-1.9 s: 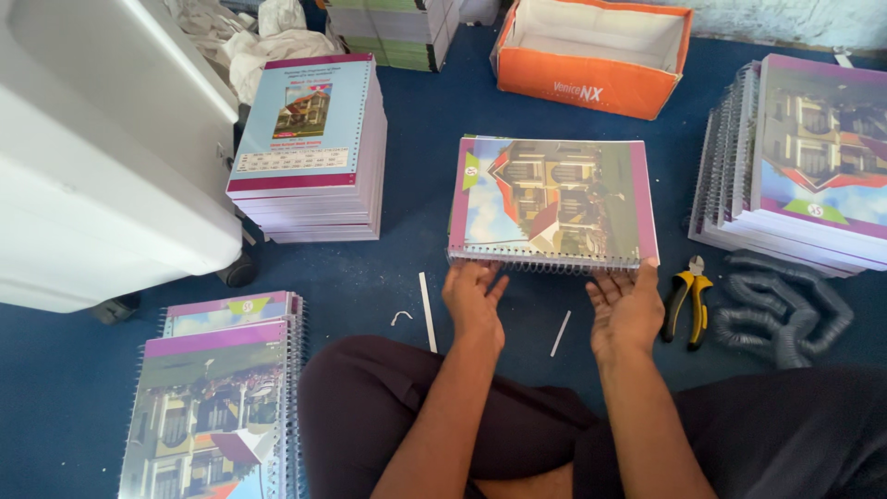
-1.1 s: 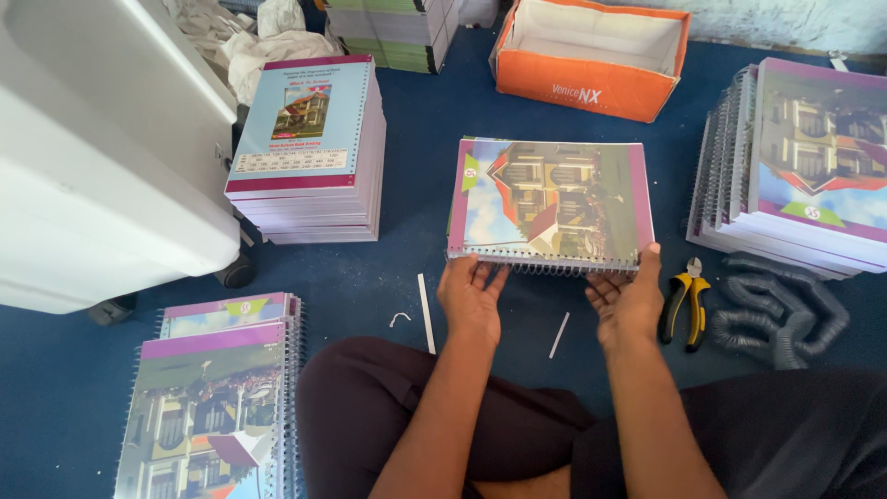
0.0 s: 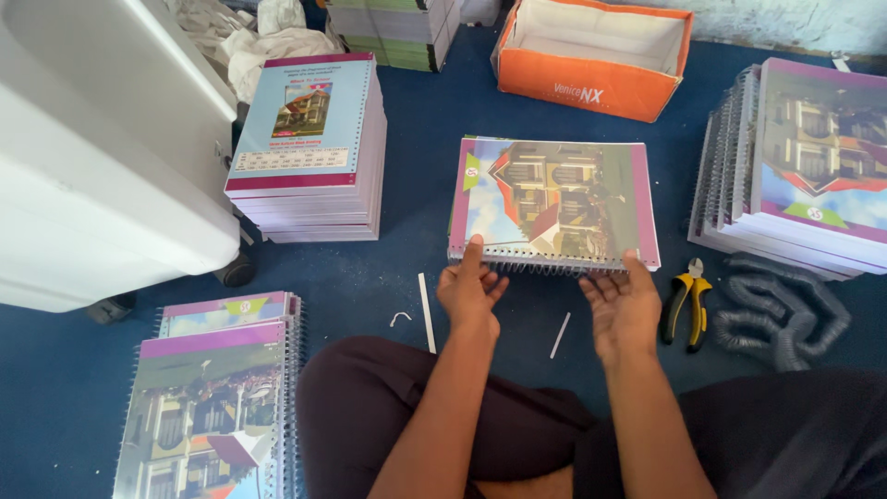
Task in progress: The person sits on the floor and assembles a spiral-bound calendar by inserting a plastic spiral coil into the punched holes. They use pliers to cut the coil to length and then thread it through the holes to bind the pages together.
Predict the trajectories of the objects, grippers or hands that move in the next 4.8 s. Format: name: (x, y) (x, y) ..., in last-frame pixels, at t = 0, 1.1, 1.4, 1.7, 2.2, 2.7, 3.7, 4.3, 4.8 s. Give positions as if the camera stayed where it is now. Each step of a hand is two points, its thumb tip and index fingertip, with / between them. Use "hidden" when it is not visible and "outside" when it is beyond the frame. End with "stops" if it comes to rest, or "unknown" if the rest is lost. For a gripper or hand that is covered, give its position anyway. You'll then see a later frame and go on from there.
left hand: (476, 241)/(472, 267) (482, 245)/(492, 242) (485, 248)/(490, 250) (494, 238)/(493, 256) (477, 243)/(476, 255) (464, 247)/(470, 241) (469, 245)/(482, 245) (492, 240)/(498, 256) (480, 242)/(492, 248)
right hand: (633, 254)/(613, 255) (572, 252)/(572, 258) (596, 246)/(568, 261) (583, 262)/(585, 256) (592, 255)/(581, 249) (589, 247)/(580, 263) (601, 244)/(588, 264) (656, 257)/(629, 255) (655, 246)/(639, 251)

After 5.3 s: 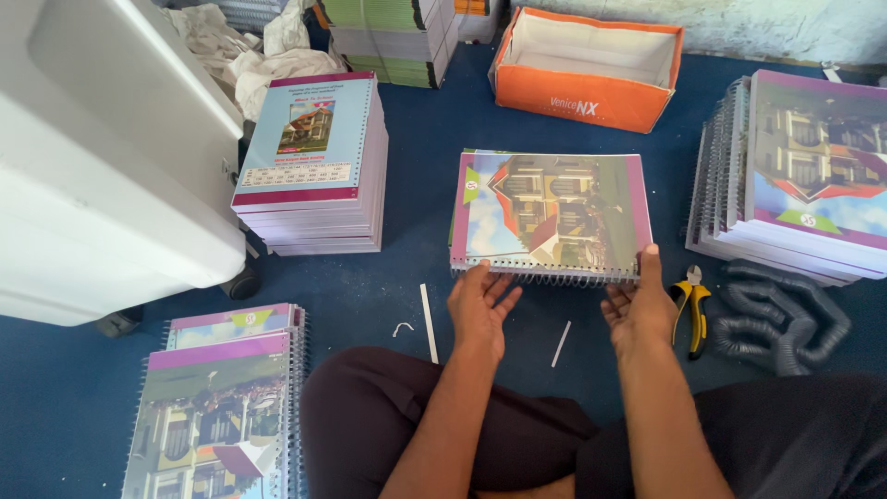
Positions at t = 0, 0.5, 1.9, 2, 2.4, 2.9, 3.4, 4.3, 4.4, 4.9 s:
spiral-bound book with purple-edged house cover: (552, 215) (547, 214) (552, 213) (550, 214) (550, 214) (551, 213) (565, 197) (549, 263) stops
left hand: (484, 264)/(486, 262) (486, 256)/(480, 273) (494, 263)/(492, 259) (501, 265)/(496, 261) (498, 263)/(497, 264) (466, 241)/(461, 229) (473, 224)/(453, 197) (463, 244)/(449, 225) (467, 251)/(452, 225) (466, 248)/(433, 199)
right hand: (653, 247)/(627, 264) (646, 272)/(630, 270) (626, 257)/(610, 270) (609, 265)/(602, 267) (597, 263)/(594, 271) (645, 245)/(653, 235) (667, 232)/(684, 199) (631, 261)/(648, 230) (626, 272)/(643, 231) (612, 270)/(625, 249)

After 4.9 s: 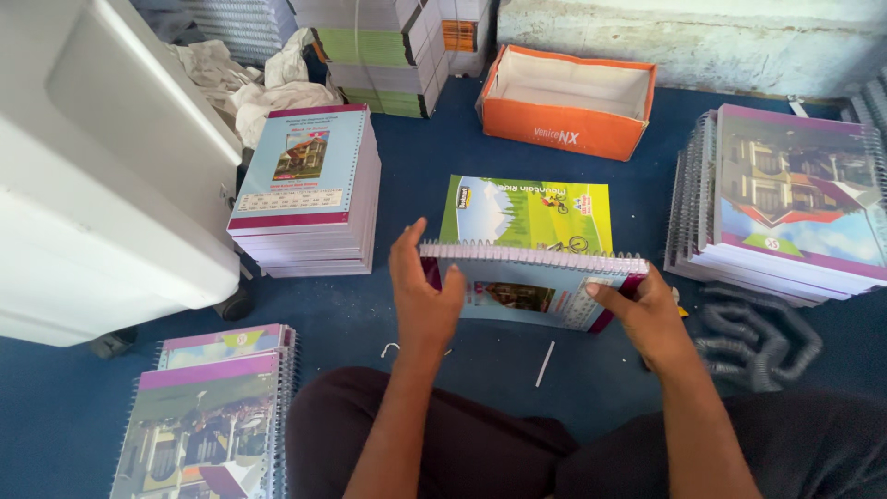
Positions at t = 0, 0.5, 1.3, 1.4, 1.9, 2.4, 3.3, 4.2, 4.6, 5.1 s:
left hand: (450, 269)/(419, 223) (630, 288)/(647, 239) (634, 257)/(630, 250) (636, 264)/(634, 248) (634, 264)/(638, 250) (632, 259)/(635, 251) (626, 260)/(635, 251) (630, 258)/(629, 252) (629, 260)/(628, 256) (570, 270)/(584, 241)
right hand: (592, 289)/(604, 269) (612, 294)/(610, 274) (648, 269)/(639, 257) (649, 268)/(638, 259) (645, 266)/(633, 264) (643, 263)/(632, 265) (643, 256)/(635, 252) (646, 253)/(640, 253) (640, 257)/(638, 256) (598, 284)/(622, 259)

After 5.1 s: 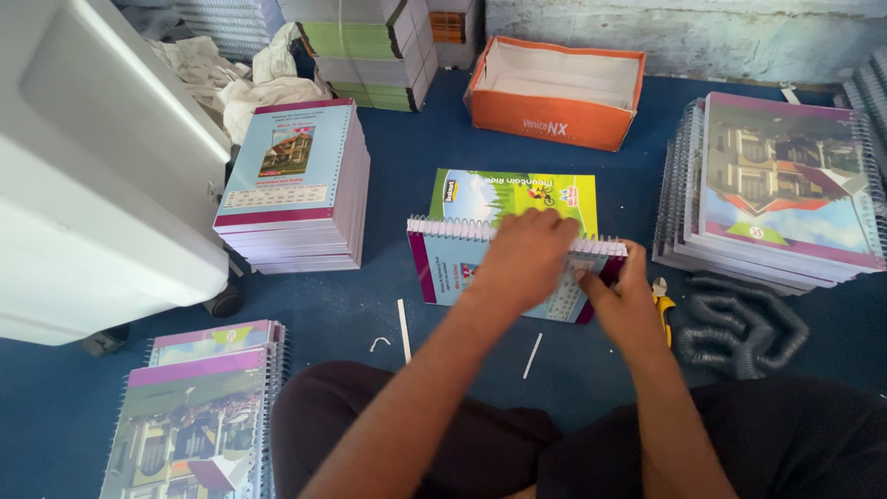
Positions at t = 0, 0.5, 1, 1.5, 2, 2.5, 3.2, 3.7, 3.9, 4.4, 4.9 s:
spiral-bound book with purple-edged house cover: (513, 268) (512, 276) (509, 280) (504, 223) (459, 245) (479, 272) (483, 300) (496, 289) (501, 289) (494, 286) (490, 286)
left hand: (554, 261)/(567, 233) (514, 266)/(522, 251) (512, 265)/(511, 245) (494, 193)/(470, 177) (436, 202)/(400, 134) (411, 243)/(436, 209) (460, 299)/(457, 275) (493, 288)/(491, 266) (505, 295)/(494, 270) (597, 289)/(595, 258) (596, 277)/(596, 251)
right hand: (584, 275)/(608, 250) (579, 279)/(603, 240) (604, 253)/(654, 242) (579, 250)/(536, 263) (504, 274)/(481, 276) (510, 279)/(474, 299) (558, 297)/(548, 284) (569, 300)/(570, 256) (565, 294)/(569, 270) (581, 297)/(579, 258) (611, 274)/(605, 268)

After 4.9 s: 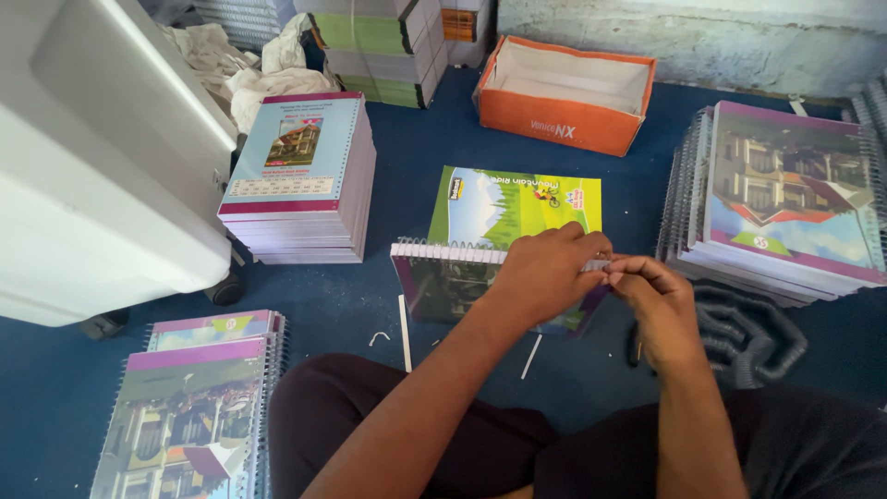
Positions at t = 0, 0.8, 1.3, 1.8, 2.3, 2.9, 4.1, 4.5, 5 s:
left hand: (604, 279)/(605, 253) (607, 274)/(606, 255) (607, 272)/(604, 250) (604, 266)/(598, 260) (604, 280)/(616, 254) (608, 270)/(613, 245) (579, 273)/(592, 219) (391, 257)/(334, 205) (432, 261)/(423, 242)
right hand: (619, 277)/(612, 272) (619, 273)/(614, 272) (618, 270)/(610, 273) (618, 267)/(610, 267) (629, 259)/(624, 259) (628, 256)/(618, 258) (578, 285)/(580, 253) (568, 273)/(572, 255) (580, 270)/(585, 251)

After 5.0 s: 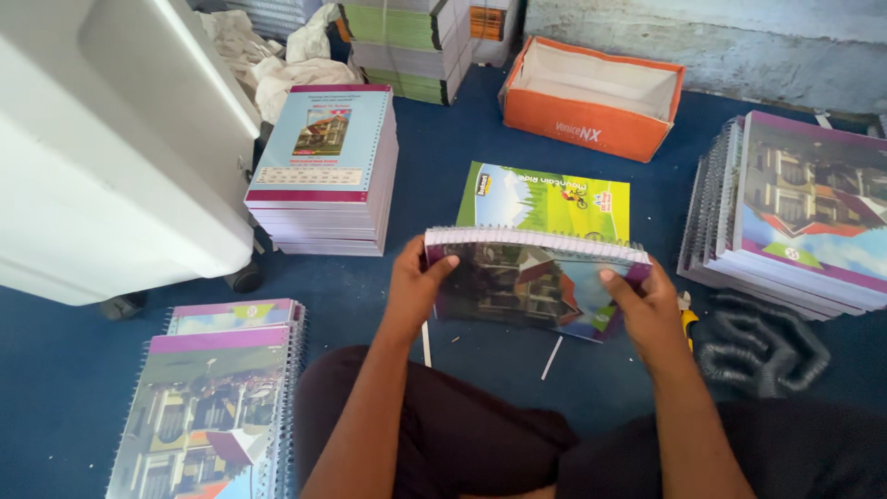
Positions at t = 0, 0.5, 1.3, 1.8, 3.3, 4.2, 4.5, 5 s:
spiral-bound book with purple-edged house cover: (534, 281) (548, 287) (541, 288) (542, 292) (862, 124) (844, 164) (838, 169) (835, 174)
left hand: (455, 259)/(446, 240) (470, 279)/(461, 253) (443, 258)/(446, 212) (538, 279)/(552, 259) (788, 109)/(769, 108) (770, 151)/(741, 132) (765, 157)/(732, 137) (764, 158)/(730, 141)
right hand: (605, 273)/(609, 254) (613, 298)/(613, 282) (591, 299)/(597, 279) (596, 304)/(602, 285) outside outside outside outside

